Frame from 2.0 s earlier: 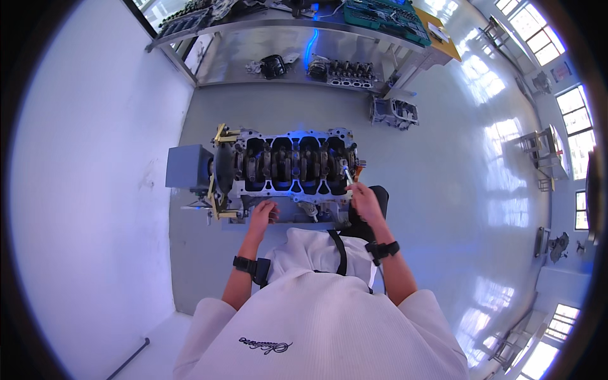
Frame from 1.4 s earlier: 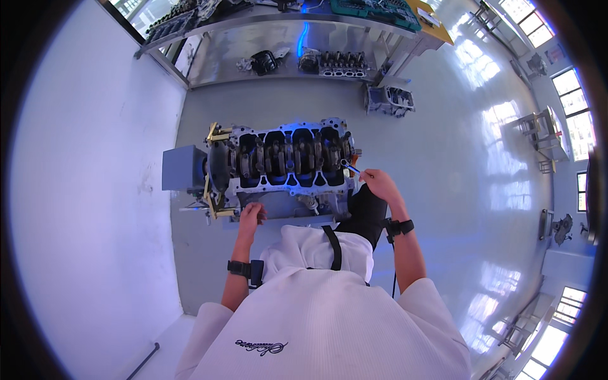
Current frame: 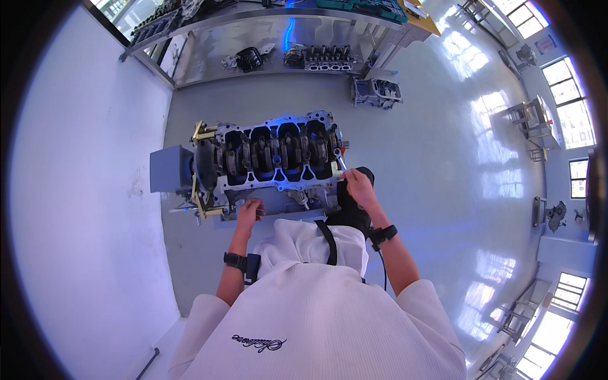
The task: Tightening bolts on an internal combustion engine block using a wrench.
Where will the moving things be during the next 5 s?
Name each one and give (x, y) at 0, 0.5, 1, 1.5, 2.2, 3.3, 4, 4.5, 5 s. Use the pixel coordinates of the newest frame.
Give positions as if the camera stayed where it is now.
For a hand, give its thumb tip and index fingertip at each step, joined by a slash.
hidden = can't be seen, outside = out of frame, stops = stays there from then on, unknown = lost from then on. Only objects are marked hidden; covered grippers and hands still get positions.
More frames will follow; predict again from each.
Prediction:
silver combination wrench: (346, 174) (357, 164) (323, 174) (357, 167) (329, 178) (359, 164) (327, 168) (358, 162) (321, 178)
left hand: (258, 202)/(263, 203) (257, 207)/(262, 207) (261, 207)/(266, 207) (261, 208)/(266, 207) (258, 205)/(263, 205) (257, 208)/(262, 208) (258, 208)/(263, 207) (264, 207)/(268, 208) (267, 213)/(272, 214)
right hand: (348, 173)/(344, 182) (356, 162)/(357, 171) (325, 171)/(318, 178) (354, 164)/(356, 174) (331, 170)/(324, 180) (357, 159)/(360, 172) (328, 169)/(322, 174) (357, 160)/(358, 169) (328, 164)/(320, 172)

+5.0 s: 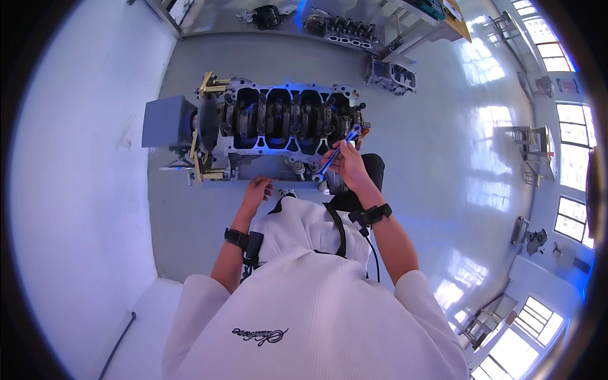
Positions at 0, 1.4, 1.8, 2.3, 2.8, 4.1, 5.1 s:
silver combination wrench: (336, 154) (370, 154) (365, 156) (352, 154) (370, 151) (377, 157) (377, 145)
right hand: (346, 141)/(336, 147) (368, 148)/(364, 156) (363, 149)/(362, 161) (352, 149)/(344, 154) (368, 142)/(367, 148) (375, 148)/(377, 160) (371, 142)/(376, 152)

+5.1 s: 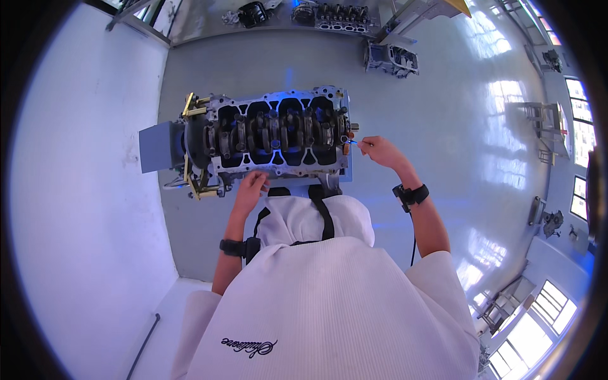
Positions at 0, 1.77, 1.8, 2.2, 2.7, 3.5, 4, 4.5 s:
silver combination wrench: (368, 146) (361, 163) (362, 163) (354, 174) (353, 175) (363, 161) (367, 157) (364, 163)
left hand: (263, 178)/(268, 178) (248, 197)/(252, 196) (247, 197)/(251, 197) (243, 197)/(247, 197) (247, 191)/(251, 191) (251, 198)/(256, 197) (237, 211)/(242, 211) (236, 208)/(240, 207)
right hand: (361, 144)/(367, 154) (363, 161)/(373, 176) (362, 161)/(372, 177) (357, 171)/(363, 188) (354, 173)/(355, 191) (363, 161)/(364, 172) (365, 154)/(372, 167) (361, 160)/(368, 175)

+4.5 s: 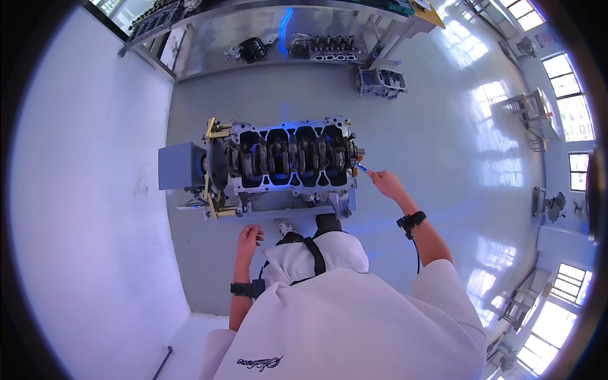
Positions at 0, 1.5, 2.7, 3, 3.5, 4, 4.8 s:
left hand: (257, 229)/(261, 228) (228, 209)/(226, 205) (261, 227)/(259, 221) (257, 220)/(256, 215) (257, 214)/(256, 209) (268, 223)/(270, 220) (267, 217)/(269, 213)
right hand: (370, 173)/(377, 187) (361, 173)/(375, 180) (364, 168)/(374, 172) (364, 170)/(375, 175) (363, 170)/(378, 177) (363, 169)/(375, 173) (368, 185)/(364, 189)

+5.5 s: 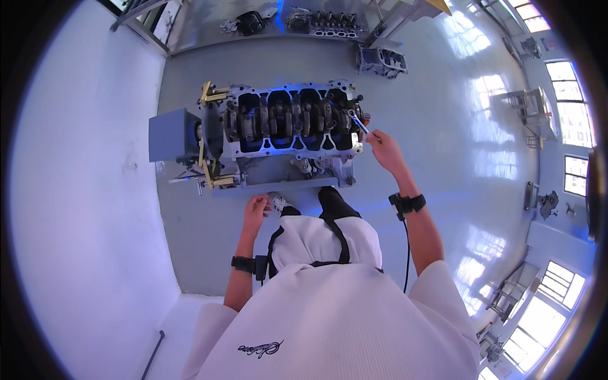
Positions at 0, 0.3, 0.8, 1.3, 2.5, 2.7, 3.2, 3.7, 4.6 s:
silver combination wrench: (369, 134) (362, 138) (354, 135) (346, 146) (302, 127) (329, 98) (361, 125) (346, 155) (320, 99)
left hand: (265, 201)/(268, 198) (250, 204)/(253, 201) (260, 187)/(263, 183) (276, 186)/(281, 183) (255, 179)/(259, 176) (272, 181)/(272, 174) (329, 158)/(337, 132) (320, 153)/(336, 129) (312, 144)/(317, 131)
right hand: (370, 137)/(370, 141) (365, 140)/(365, 144) (358, 133)/(361, 136) (351, 146)/(350, 159) (305, 132)/(312, 129) (322, 101)/(331, 107) (374, 121)/(373, 120) (355, 184)/(354, 178) (310, 86)/(317, 88)

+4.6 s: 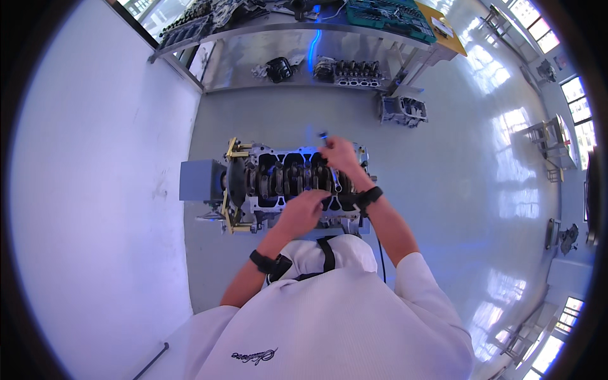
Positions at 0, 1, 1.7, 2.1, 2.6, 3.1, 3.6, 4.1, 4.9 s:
silver combination wrench: (331, 161) (325, 211) (356, 169) (364, 207) (323, 210) (352, 166) (357, 213) (312, 194) (364, 201)
left hand: (318, 205)/(323, 194) (319, 203)/(340, 190) (329, 216)/(341, 200) (328, 211)/(343, 192) (318, 194)/(333, 178) (324, 217)/(334, 204) (325, 211)/(341, 191) (283, 195)/(288, 181) (330, 212)/(339, 194)
right hand: (321, 149)/(328, 151) (310, 233)/(311, 227) (362, 155)/(365, 157) (374, 218)/(379, 214) (315, 232)/(312, 225) (350, 149)/(354, 151) (369, 229)/(372, 226) (290, 210)/(289, 200) (377, 205)/(385, 201)

